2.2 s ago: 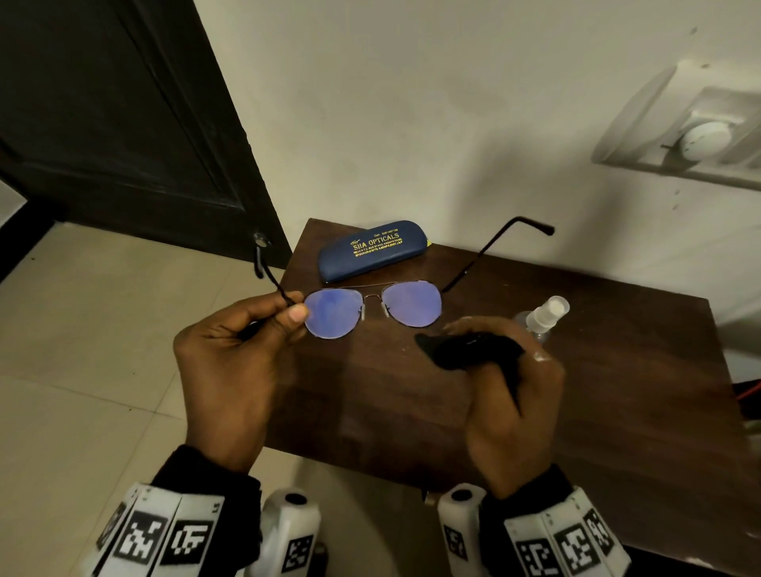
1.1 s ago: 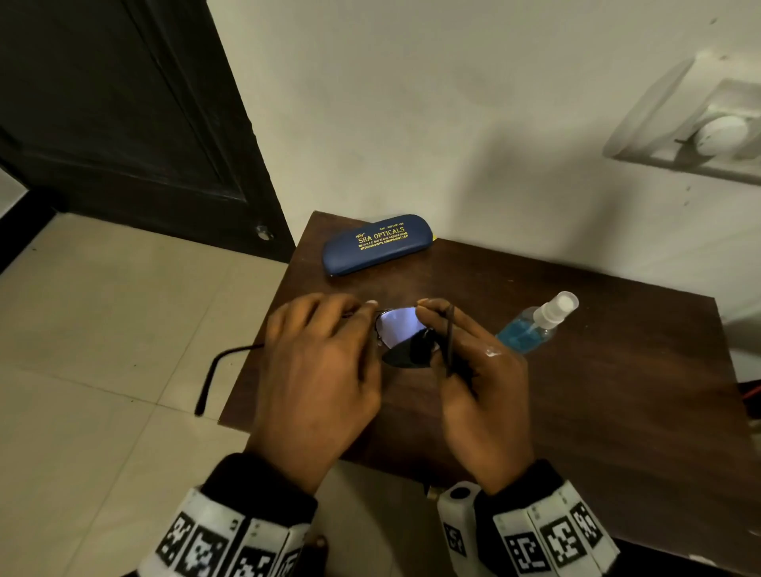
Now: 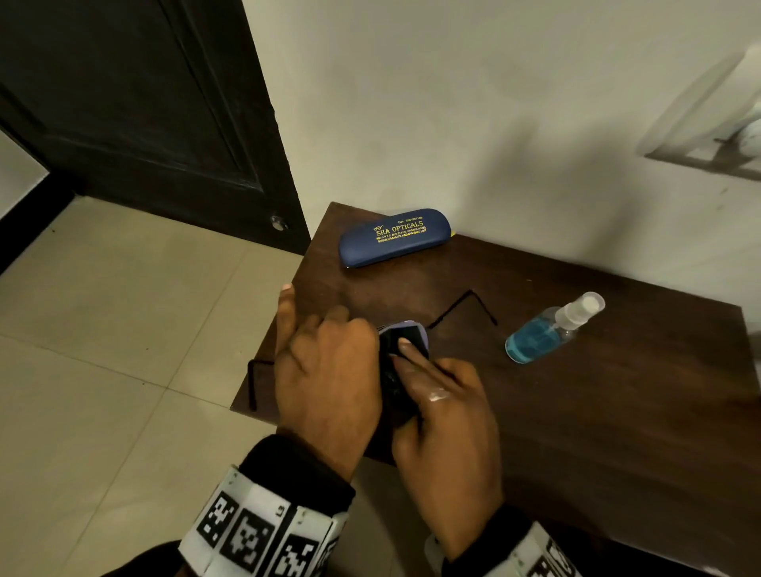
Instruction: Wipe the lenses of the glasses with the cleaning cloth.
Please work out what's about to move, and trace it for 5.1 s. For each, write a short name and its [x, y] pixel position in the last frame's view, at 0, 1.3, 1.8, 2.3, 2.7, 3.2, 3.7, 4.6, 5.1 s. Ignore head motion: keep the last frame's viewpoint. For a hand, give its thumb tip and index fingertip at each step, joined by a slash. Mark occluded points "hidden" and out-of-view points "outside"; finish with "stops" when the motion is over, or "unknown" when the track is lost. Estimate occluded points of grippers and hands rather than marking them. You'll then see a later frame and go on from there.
metal-framed glasses: [376, 338] [376, 332] [384, 336] [387, 336] [392, 337] [394, 338] [390, 338] [386, 323] [407, 333]
black cleaning cloth: [398, 369] [394, 366] [394, 372] [398, 378] [401, 379] [397, 387] [398, 387] [452, 373] [438, 384]
left hand: [383, 345]/[369, 346] [376, 335]/[366, 357] [384, 335]/[377, 344] [394, 332]/[387, 347] [401, 334]/[388, 350] [397, 338]/[387, 357] [395, 334]/[385, 354] [390, 317]/[391, 313] [403, 332]/[451, 306]
right hand: [418, 403]/[384, 351] [420, 401]/[384, 355] [420, 390]/[379, 357] [419, 381]/[384, 355] [421, 380]/[386, 355] [418, 386]/[388, 368] [419, 380]/[384, 359] [457, 343]/[441, 367] [451, 319]/[439, 372]

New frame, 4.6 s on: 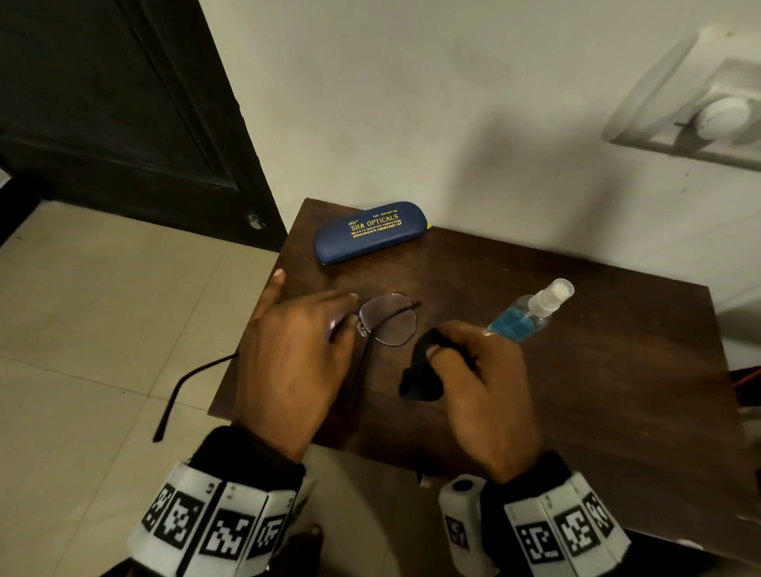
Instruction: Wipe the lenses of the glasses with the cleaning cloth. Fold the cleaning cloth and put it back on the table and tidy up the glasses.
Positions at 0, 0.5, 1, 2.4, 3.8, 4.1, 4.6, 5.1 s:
metal-framed glasses: [358, 319] [373, 329] [385, 339] [358, 367] [364, 362] stops
black cleaning cloth: [426, 366] [412, 378] [440, 369] [411, 381] [671, 423] [638, 425] [650, 428] [660, 438]
left hand: [363, 313]/[365, 309] [372, 328]/[417, 300] [404, 348]/[403, 311] [308, 357]/[301, 379] [643, 430]/[660, 446] [619, 424]/[610, 412] [607, 452]/[597, 443] [481, 496]/[483, 493]
right hand: [430, 336]/[415, 360] [424, 312]/[412, 366] [453, 308]/[439, 348] [406, 331]/[411, 365] [705, 437]/[709, 413] [690, 438]/[691, 415] [673, 447]/[687, 426] [559, 521]/[551, 498]

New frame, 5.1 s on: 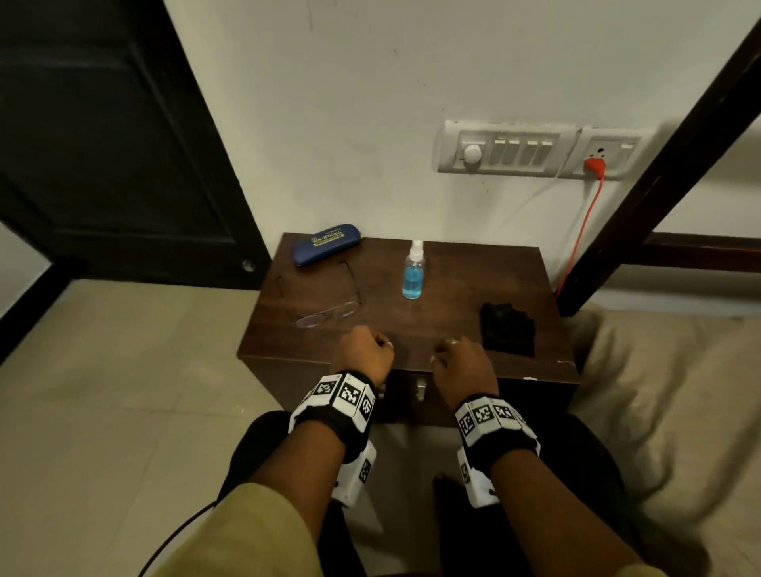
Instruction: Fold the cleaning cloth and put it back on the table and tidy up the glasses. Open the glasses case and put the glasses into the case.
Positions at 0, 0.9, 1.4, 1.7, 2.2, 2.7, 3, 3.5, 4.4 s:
left hand: [387, 340]/[392, 345] [284, 329]/[284, 335] [294, 304]/[293, 313] [298, 305]/[291, 311] [295, 288]/[296, 290] [307, 301]/[311, 302] [308, 306]/[310, 305] [310, 312]/[311, 311] [318, 268]/[293, 239]
right hand: [435, 356]/[435, 352] [352, 310]/[353, 308] [363, 287]/[367, 283] [358, 289]/[361, 283] [363, 284]/[356, 281] [364, 302]/[355, 300] [367, 299]/[366, 300] [359, 293]/[363, 297] [325, 229]/[323, 225]

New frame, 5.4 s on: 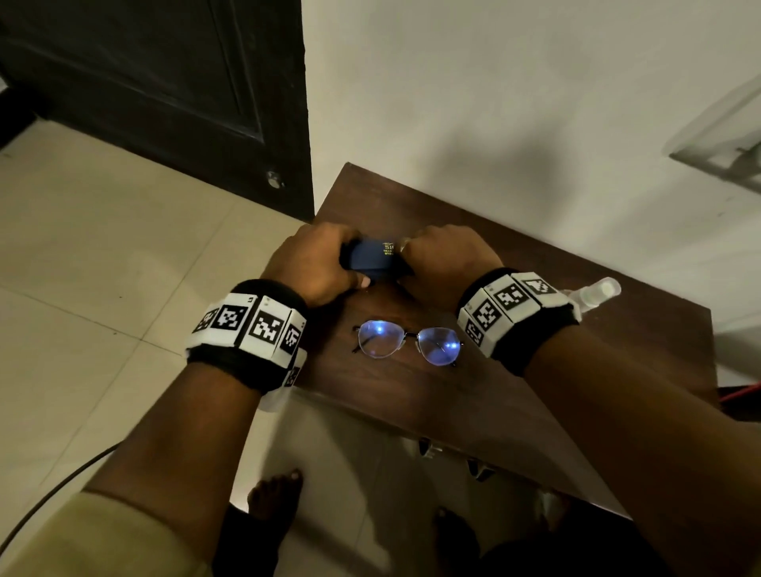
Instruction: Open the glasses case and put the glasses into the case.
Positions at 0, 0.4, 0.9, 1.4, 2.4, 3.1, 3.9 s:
metal-framed glasses: [409, 341] [409, 341] [409, 341] [409, 341] [401, 280] [404, 278] hidden
blue glasses case: [380, 257] [379, 264] [394, 256] [397, 257] [392, 258] [404, 260] [400, 261]
left hand: [371, 281]/[364, 245] [363, 295]/[359, 241] [354, 298]/[345, 201] [354, 298]/[342, 195] [360, 285]/[351, 202] [369, 281]/[353, 206] [371, 273]/[368, 233]
right hand: [398, 268]/[403, 260] [397, 275]/[406, 265] [415, 216]/[408, 209] [418, 305]/[405, 297] [411, 265]/[394, 263] [438, 226]/[428, 222] [438, 289]/[430, 250]

